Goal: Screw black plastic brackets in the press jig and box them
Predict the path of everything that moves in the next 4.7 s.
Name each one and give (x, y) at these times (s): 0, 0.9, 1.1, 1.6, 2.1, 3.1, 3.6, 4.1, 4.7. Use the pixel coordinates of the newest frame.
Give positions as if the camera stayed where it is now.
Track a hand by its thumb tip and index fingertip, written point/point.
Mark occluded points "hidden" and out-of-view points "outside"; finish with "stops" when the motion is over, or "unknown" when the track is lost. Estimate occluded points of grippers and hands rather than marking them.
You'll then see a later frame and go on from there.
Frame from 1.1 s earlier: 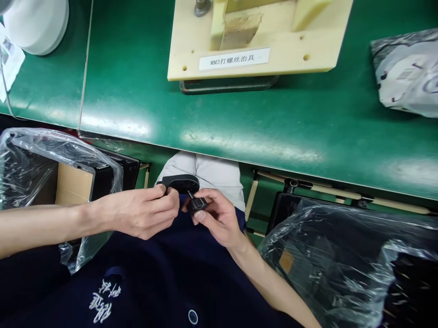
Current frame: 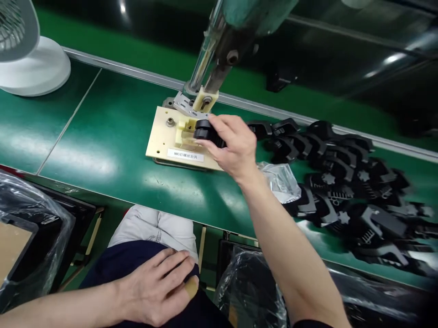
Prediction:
black plastic bracket: (211, 131) (197, 139) stops
black caster wheel: (201, 134) (186, 139) stops
small metal screw: hidden hidden hidden hidden hidden (183, 191) (180, 200) (186, 192) (189, 119)
left hand: (182, 292)/(193, 280) (188, 152)/(183, 113) (185, 147)/(180, 113) (184, 153)/(176, 121) (157, 159)/(159, 141) (185, 193)/(180, 183) (181, 194)/(178, 180) (182, 190)/(190, 174) (191, 117)/(186, 102)
right hand: (194, 140)/(201, 118) (221, 136)/(220, 122) (221, 138)/(220, 124) (296, 179)/(286, 177) (295, 181)/(292, 183) (187, 194)/(190, 185) (188, 194)/(186, 191) (188, 189)/(185, 194) (194, 120)/(188, 124)

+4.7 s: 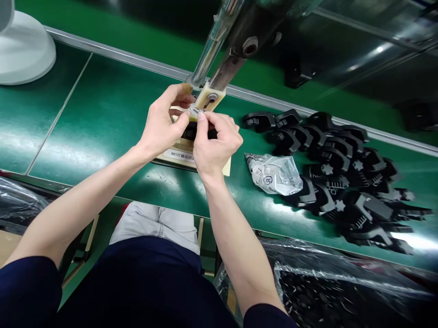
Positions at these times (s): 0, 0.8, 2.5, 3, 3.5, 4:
black plastic bracket: (193, 131) (193, 131) (193, 131) (193, 131) (193, 131) (187, 182)
black caster wheel: (191, 133) (191, 133) (191, 133) (191, 133) (191, 133) (173, 193)
small metal screw: (197, 111) (201, 113) hidden hidden hidden (171, 175)
left hand: (200, 108)/(193, 91) (202, 112)/(201, 71) (190, 116)/(198, 82) (161, 119)/(163, 82) (124, 163)/(128, 153) (142, 178)/(154, 169)

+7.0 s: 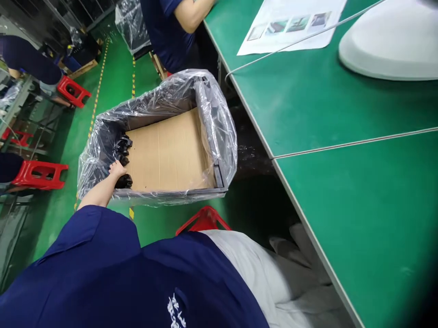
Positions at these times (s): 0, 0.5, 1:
left hand: (130, 164)/(125, 159) (125, 162)/(122, 168) (300, 171)/(310, 160)

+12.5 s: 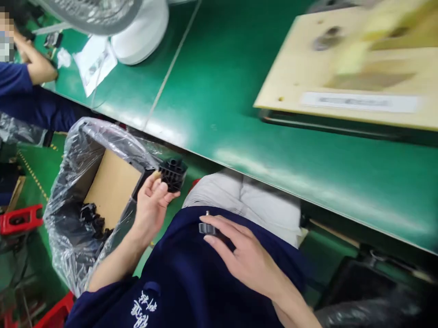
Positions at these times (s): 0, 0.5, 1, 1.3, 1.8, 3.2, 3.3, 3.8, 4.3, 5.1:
black plastic bracket: (172, 174) (268, 210) (252, 216) (321, 240) hidden outside stops
black caster wheel: (207, 228) (269, 242) (254, 239) (327, 255) hidden (427, 53) stops
left hand: (164, 181)/(156, 174) (252, 218)/(231, 193) (238, 235)/(233, 210) (259, 240)/(256, 193) (269, 222)/(279, 189) (256, 166)/(270, 156) (260, 168)/(272, 158) (263, 167)/(269, 162) (280, 175)/(276, 165) (378, 196)/(342, 165)
right hand: (212, 232)/(201, 215) (271, 251)/(255, 231) (280, 246)/(284, 212) (303, 250)/(338, 226) unknown

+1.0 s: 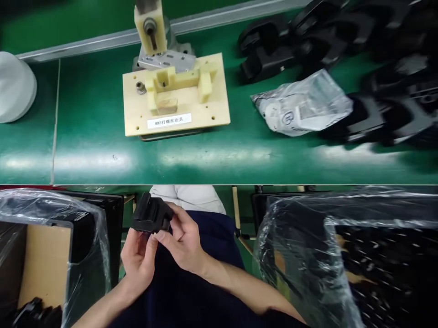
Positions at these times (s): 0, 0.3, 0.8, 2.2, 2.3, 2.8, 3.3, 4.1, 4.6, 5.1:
black plastic bracket: (152, 213) (175, 210) (221, 92) (178, 89) stops
black caster wheel: (153, 231) (172, 220) (209, 114) (164, 98) stops
small metal screw: hidden hidden hidden hidden hidden hidden (323, 109) (178, 178) (182, 127) (160, 65)
left hand: (152, 232)/(143, 215) (156, 230)/(134, 200) (157, 212)/(148, 189) (145, 174)/(148, 164) (147, 174)/(150, 165) (148, 173)/(150, 168) (153, 176)/(153, 169) (176, 173)/(168, 160) (154, 143)/(147, 122) (150, 62)/(135, 31)
right hand: (158, 229)/(160, 201) (169, 223)/(169, 200) (198, 109)/(222, 78) (316, 102)/(312, 106) (309, 111)/(304, 113) (351, 91)/(340, 96) (318, 111)/(327, 90) (191, 180)/(189, 154) (183, 131)/(193, 103) (165, 65)/(169, 19)

